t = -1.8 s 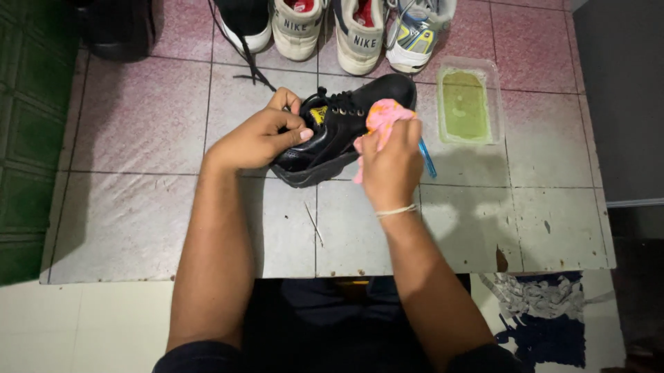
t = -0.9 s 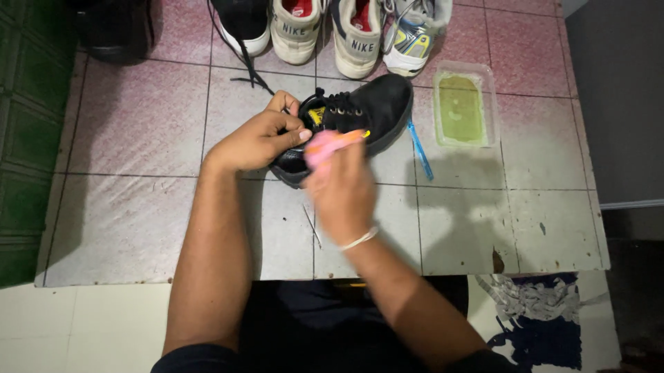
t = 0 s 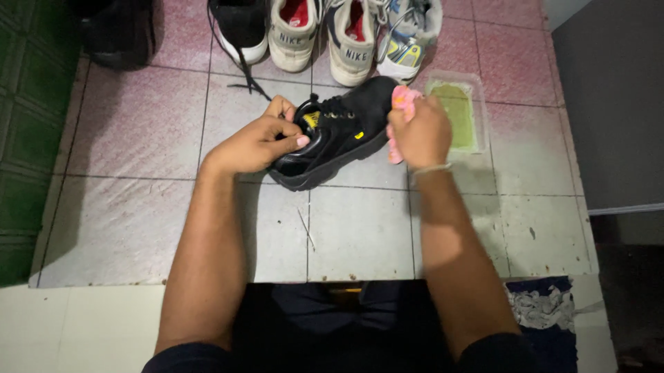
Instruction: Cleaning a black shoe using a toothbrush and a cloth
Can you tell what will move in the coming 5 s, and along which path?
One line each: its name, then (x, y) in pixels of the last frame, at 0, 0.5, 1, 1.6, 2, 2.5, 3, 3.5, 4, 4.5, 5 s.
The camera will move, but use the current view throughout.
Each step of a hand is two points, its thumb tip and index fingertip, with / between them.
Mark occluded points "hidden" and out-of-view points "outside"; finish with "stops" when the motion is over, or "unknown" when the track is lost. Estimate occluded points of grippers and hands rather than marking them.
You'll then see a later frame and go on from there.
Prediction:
black leather lace-up shoe: (338, 133) (336, 133) (333, 134) (342, 152) (367, 184) (363, 167) (355, 161) (363, 164) (371, 167) (356, 177) (339, 209)
pink and orange cloth: (400, 114) (386, 106) (376, 111) (391, 120) (422, 166) (396, 230) (408, 230) (425, 225) (420, 230) (411, 202) (363, 201)
left hand: (306, 143)/(297, 151) (305, 142)/(298, 151) (289, 185)/(305, 154) (335, 189)/(325, 161) (420, 203)/(397, 172) (397, 211)/(376, 206) (408, 201)/(386, 204) (427, 193)/(407, 198) (406, 189)/(386, 198) (368, 201)/(348, 212) (324, 249)/(306, 249)
right hand: (397, 110)/(410, 111) (371, 112)/(381, 110) (372, 124)/(383, 120) (398, 123)/(396, 117) (425, 178)/(420, 156) (384, 246)/(386, 220) (391, 240)/(398, 227) (388, 235)/(385, 250) (404, 236)/(417, 230) (414, 210)/(416, 219) (367, 184)/(365, 201)

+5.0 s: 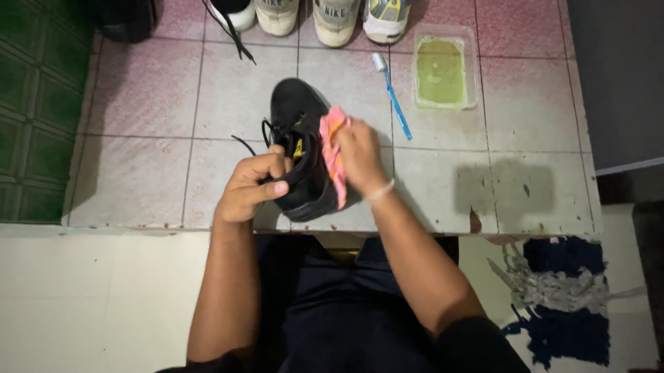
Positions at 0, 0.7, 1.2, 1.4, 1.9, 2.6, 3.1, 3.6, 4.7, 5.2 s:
black leather lace-up shoe: (303, 150) (313, 135) (321, 144) (332, 136) (308, 127) (306, 114) (302, 114) (304, 112) (301, 107) (300, 107)
pink and orange cloth: (333, 148) (378, 200) (379, 176) (408, 126) (384, 95) (293, 199) (284, 204) (273, 196) (295, 147) (282, 154)
left hand: (287, 186)/(274, 188) (359, 208)/(351, 200) (292, 90)/(294, 82) (273, 120)/(272, 99) (271, 154)/(256, 110) (277, 151)/(251, 112) stops
right hand: (337, 132)/(335, 148) (364, 195)/(371, 193) (381, 173)/(383, 182) (397, 117)/(401, 121) (368, 88)/(370, 88) (260, 195)/(304, 161) (290, 177)/(287, 181) (274, 158)/(275, 167) (272, 150)/(266, 129) (266, 137)/(264, 136)

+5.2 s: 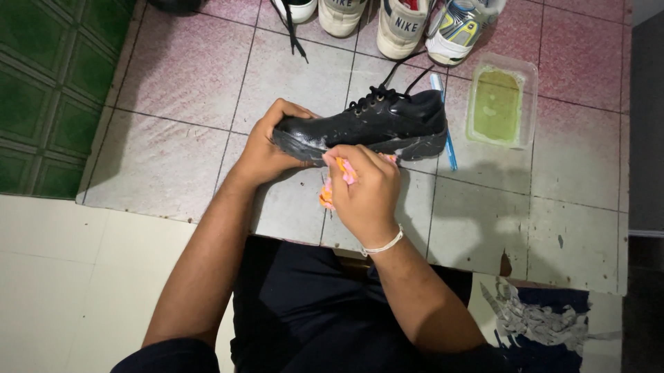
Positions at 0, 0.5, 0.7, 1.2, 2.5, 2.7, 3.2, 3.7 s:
black leather lace-up shoe: (362, 126) (362, 129) (361, 129) (362, 127) (361, 121) (358, 121) (358, 114) (356, 113)
pink and orange cloth: (341, 178) (340, 176) (330, 177) (327, 178) (421, 131) (385, 133) (405, 150) (387, 149)
right hand: (328, 157)/(326, 156) (325, 165)/(332, 165) (320, 162)/(327, 163) (315, 164)/(315, 163) (419, 134)/(432, 124) (379, 141)/(385, 137) (441, 124)/(453, 121) (402, 127)/(394, 120)

